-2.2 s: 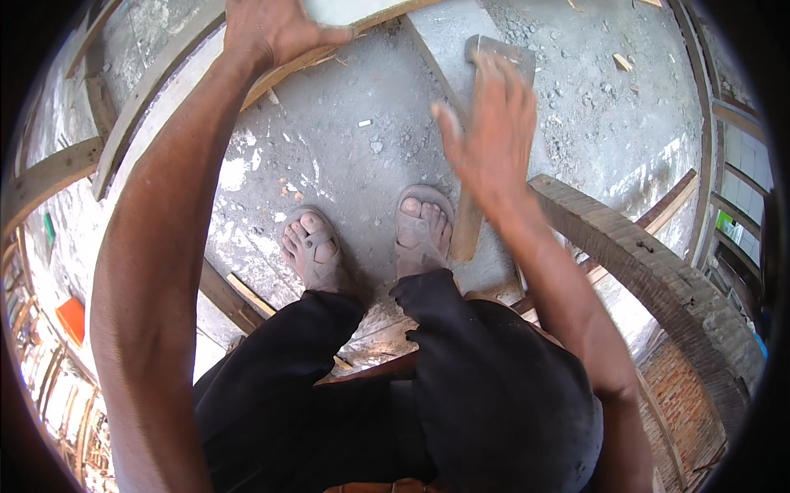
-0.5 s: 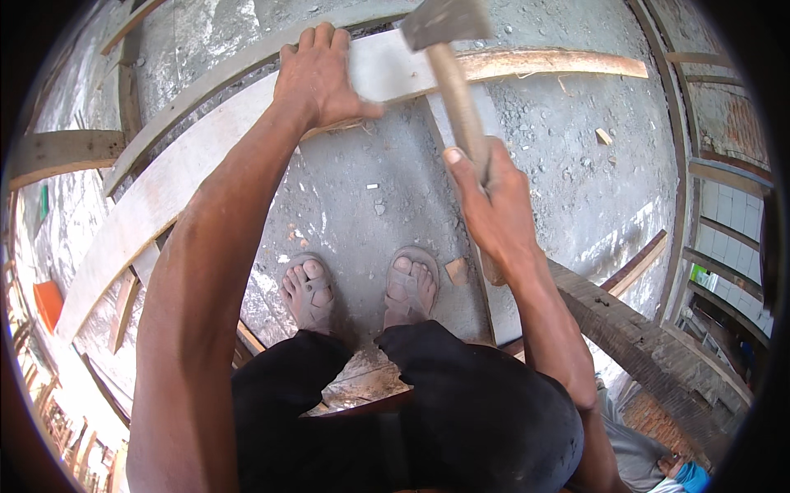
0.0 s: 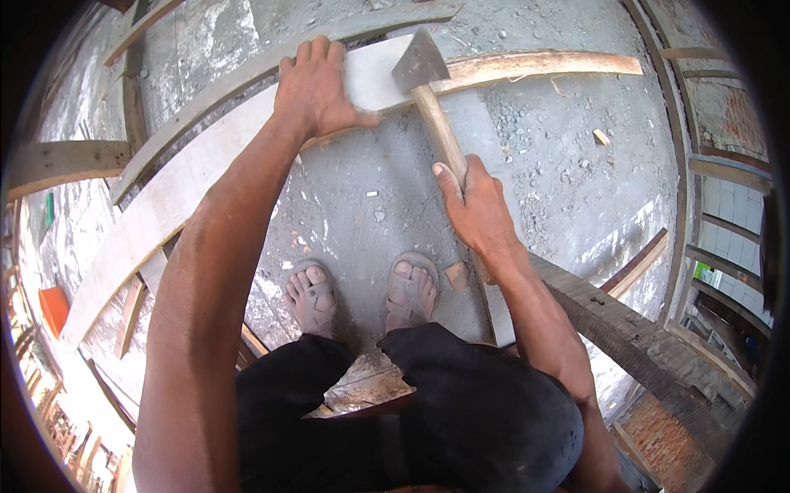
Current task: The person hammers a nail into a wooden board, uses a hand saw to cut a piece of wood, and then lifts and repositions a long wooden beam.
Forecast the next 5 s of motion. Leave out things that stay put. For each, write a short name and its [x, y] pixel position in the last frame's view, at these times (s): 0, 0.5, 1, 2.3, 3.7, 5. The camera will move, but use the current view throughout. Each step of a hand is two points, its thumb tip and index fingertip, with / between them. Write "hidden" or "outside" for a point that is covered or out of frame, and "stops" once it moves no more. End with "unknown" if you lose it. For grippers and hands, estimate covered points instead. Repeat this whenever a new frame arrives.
hatchet with wooden handle: [439, 128] [470, 142] hidden hidden [406, 120] [379, 283]
long pale board joined to wooden beam: [265, 123] [193, 182] stops
small metal nail: hidden hidden hidden hidden [206, 162] [255, 140]
left hand: [366, 118]/[336, 54] [332, 58]/[295, 29] [155, 58]/[186, 30] [119, 270]/[159, 216] [207, 143]/[210, 134] [261, 137]/[260, 128]
right hand: [445, 169]/[463, 177] [452, 200]/[466, 198] [109, 274]/[149, 118] [126, 339]/[136, 292] [391, 150]/[433, 150] [367, 304]/[385, 314]

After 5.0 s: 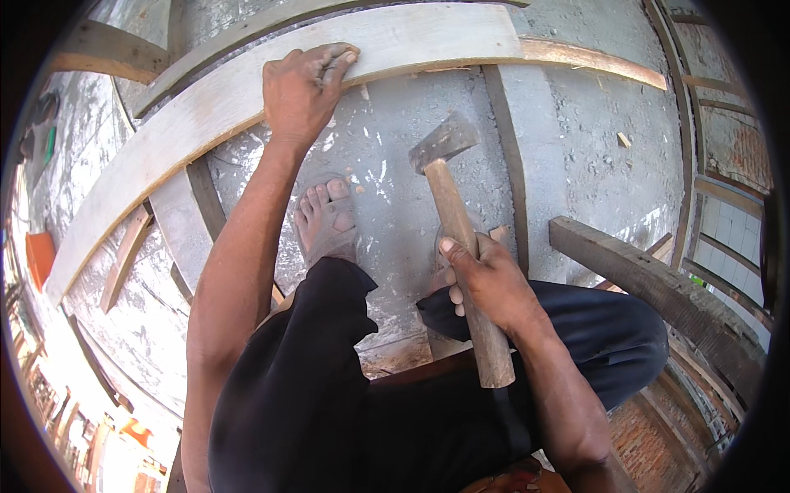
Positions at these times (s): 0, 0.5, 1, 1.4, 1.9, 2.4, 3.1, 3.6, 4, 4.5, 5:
hatchet with wooden handle: [454, 222] [438, 231] [442, 149] [410, 110] [447, 105] [446, 120] [419, 105] [419, 87] [430, 100] [444, 100] [450, 103]
long pale board joined to wooden beam: [265, 84] [265, 84] [265, 84] [265, 84] [265, 84] [253, 91] [259, 85] [257, 90] [261, 87] [235, 102] [235, 102]
left hand: [349, 57]/[345, 51] [350, 62]/[343, 54] [354, 63]/[350, 55] [355, 67]/[359, 60] [360, 90]/[339, 43] [320, 96]/[270, 40] [323, 95]/[283, 30] [320, 99]/[279, 33] [323, 94]/[279, 32] [246, 121]/[249, 114] [181, 141]/[182, 137]
right hand: [442, 242]/[449, 260] [423, 261]/[438, 265] [428, 210]/[453, 196] [409, 157]/[434, 144] [433, 154]/[460, 146] [435, 160]/[455, 167] [419, 140]/[445, 136] [413, 142]/[440, 137] [410, 144]/[436, 141] [430, 133]/[451, 143] [431, 135]/[449, 141]

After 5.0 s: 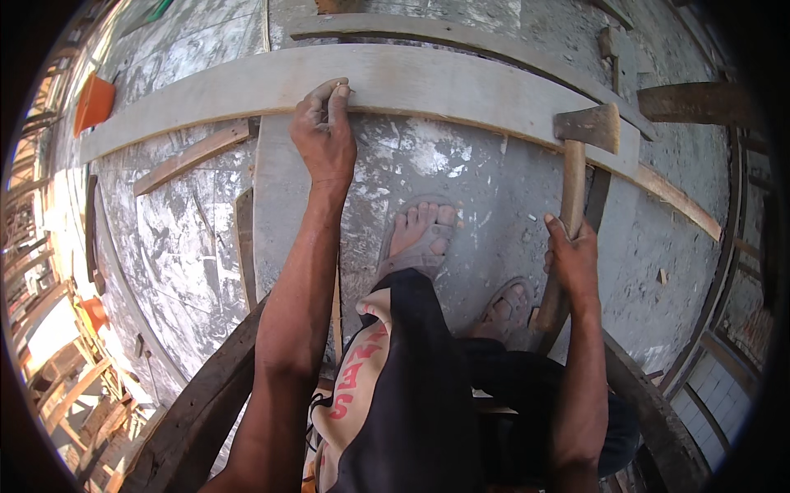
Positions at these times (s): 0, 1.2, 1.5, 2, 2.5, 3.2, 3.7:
hatchet with wooden handle: [573, 197] [442, 160] [356, 121] [330, 96] [243, 139] [275, 122] [234, 149]
long pale board joined to wooden beam: [383, 80] [383, 80] [383, 80] [383, 80] [354, 78] [348, 79] [333, 75]
left hand: [343, 88]/[342, 84] [346, 89]/[341, 82] [350, 93]/[346, 85] [337, 94]/[315, 86] [278, 81]/[236, 142] [274, 81]/[233, 145] [280, 83]/[241, 146]
right hand: [548, 214]/[555, 225] [466, 203]/[482, 215] [404, 168]/[434, 164] [415, 157]/[443, 165] [421, 167]/[444, 163] [418, 157]/[444, 158] [413, 163]/[440, 168]

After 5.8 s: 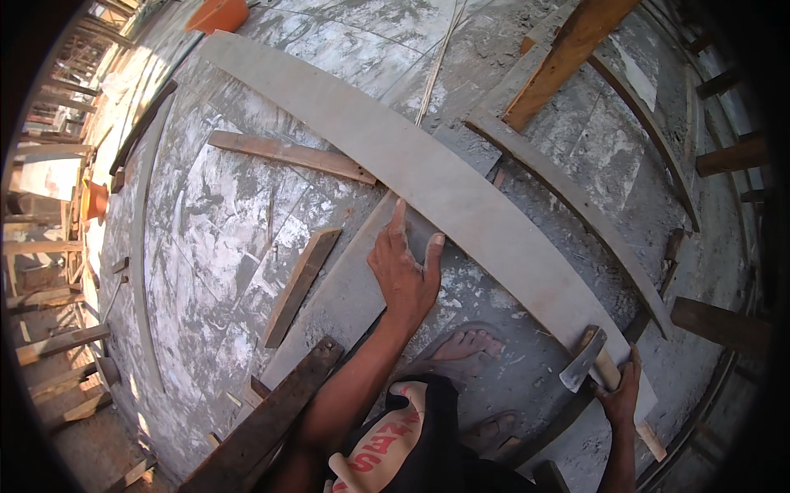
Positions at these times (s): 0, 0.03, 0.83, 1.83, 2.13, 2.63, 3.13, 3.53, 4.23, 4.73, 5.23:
hatchet with wooden handle: [599, 361] [598, 363] [537, 396] [539, 382] stops
long pale board joined to wooden beam: [451, 197] [455, 198] [625, 384] [525, 290] [476, 218] [431, 235] [402, 238] [594, 292] [559, 299] [547, 294] [538, 293]
left hand: [436, 239]/[401, 206] [438, 237]/[404, 203] [553, 437]/[556, 402] outside outside [557, 385]/[600, 317] [508, 355]/[534, 319] [480, 265]/[541, 222] [440, 256]/[499, 198] [409, 238]/[475, 184] [450, 284]/[510, 227]
right hand: [596, 389]/[619, 373] [596, 390]/[619, 374] [528, 414]/[547, 392] [586, 341]/[622, 337] [579, 346]/[601, 303] [568, 370]/[605, 344] [563, 393]/[585, 358] [564, 308]/[582, 281] [522, 293]/[547, 263] [536, 286]/[548, 254] [498, 283]/[529, 243]

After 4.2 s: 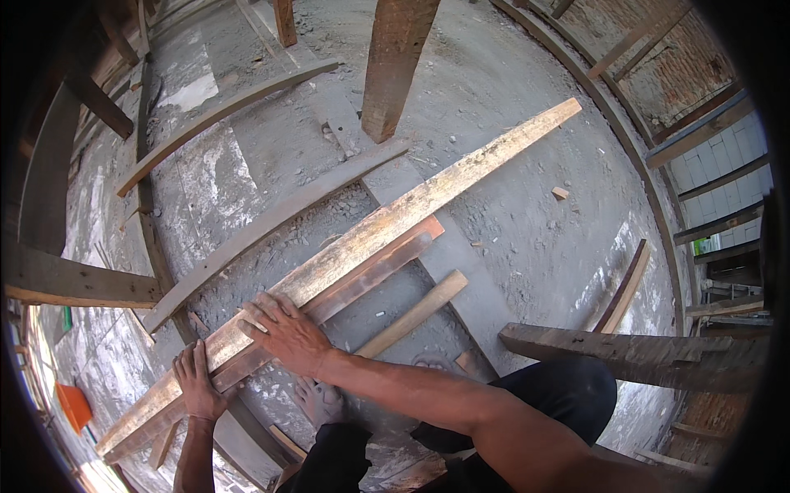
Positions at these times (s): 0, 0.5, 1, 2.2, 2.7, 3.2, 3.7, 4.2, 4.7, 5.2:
long pale board joined to wooden beam: [290, 308] [292, 311] [277, 328] [246, 359] [281, 310] [268, 294] [260, 263] [275, 296] [232, 302] [186, 371]
left hand: [238, 387]/[198, 339] [225, 398]/[190, 349] [260, 388]/[219, 338] [252, 346]/[214, 297] [296, 343]/[282, 289] [266, 332]/[262, 267] [259, 288]/[227, 247] [265, 321]/[230, 269] [281, 292]/[240, 255] [302, 313]/[279, 281]
right hand: [269, 345]/[249, 317] [266, 332]/[245, 311] [259, 361]/[232, 327] [405, 354]/[388, 292] [344, 454]/[335, 429] [344, 449]/[332, 425] [363, 451]/[340, 420] [368, 448]/[351, 430] [392, 445]/[367, 407] [396, 299]/[363, 235]

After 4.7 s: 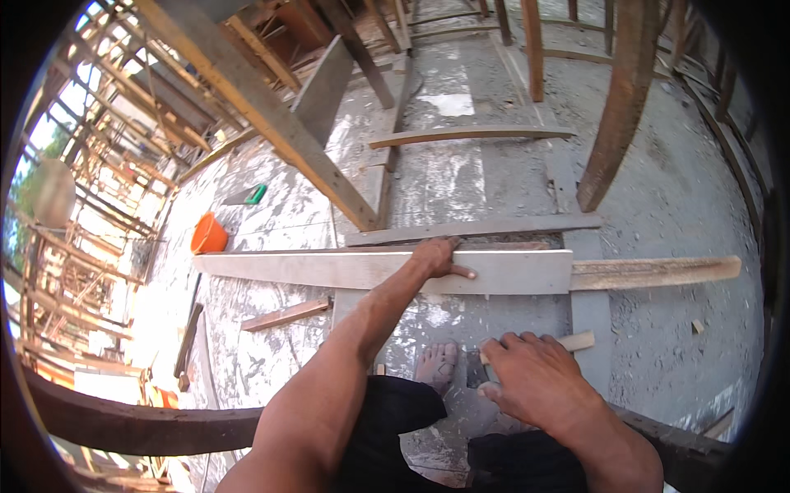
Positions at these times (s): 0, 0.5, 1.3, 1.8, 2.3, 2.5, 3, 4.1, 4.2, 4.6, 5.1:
long pale board joined to wooden beam: [432, 270] [361, 294] [366, 297] [358, 292] [359, 290] [358, 288] [356, 289] [356, 289] [359, 289] [358, 289] [356, 297]
short brown wooden block: [286, 316] [286, 316] [286, 316] [294, 327] [289, 317] [287, 318] [299, 334] [290, 319] [294, 320] [292, 322] [285, 318]
left hand: [469, 283]/[452, 246] [472, 307]/[472, 276] [310, 306]/[300, 316] [333, 324]/[310, 312] [318, 314]/[297, 308] [309, 323]/[290, 309] [305, 318]/[298, 317] [298, 340]/[287, 331] [299, 347]/[290, 340] [300, 346]/[284, 338] [285, 312]/[269, 314]
right hand: [485, 389]/[490, 356] [541, 327]/[543, 271] [532, 316]/[553, 284] [535, 308]/[556, 274] [536, 302]/[554, 268] [538, 299]/[555, 265] [540, 298]/[556, 265] [537, 303]/[558, 269] [538, 299]/[558, 265] [539, 295]/[559, 262] [542, 314]/[559, 281]

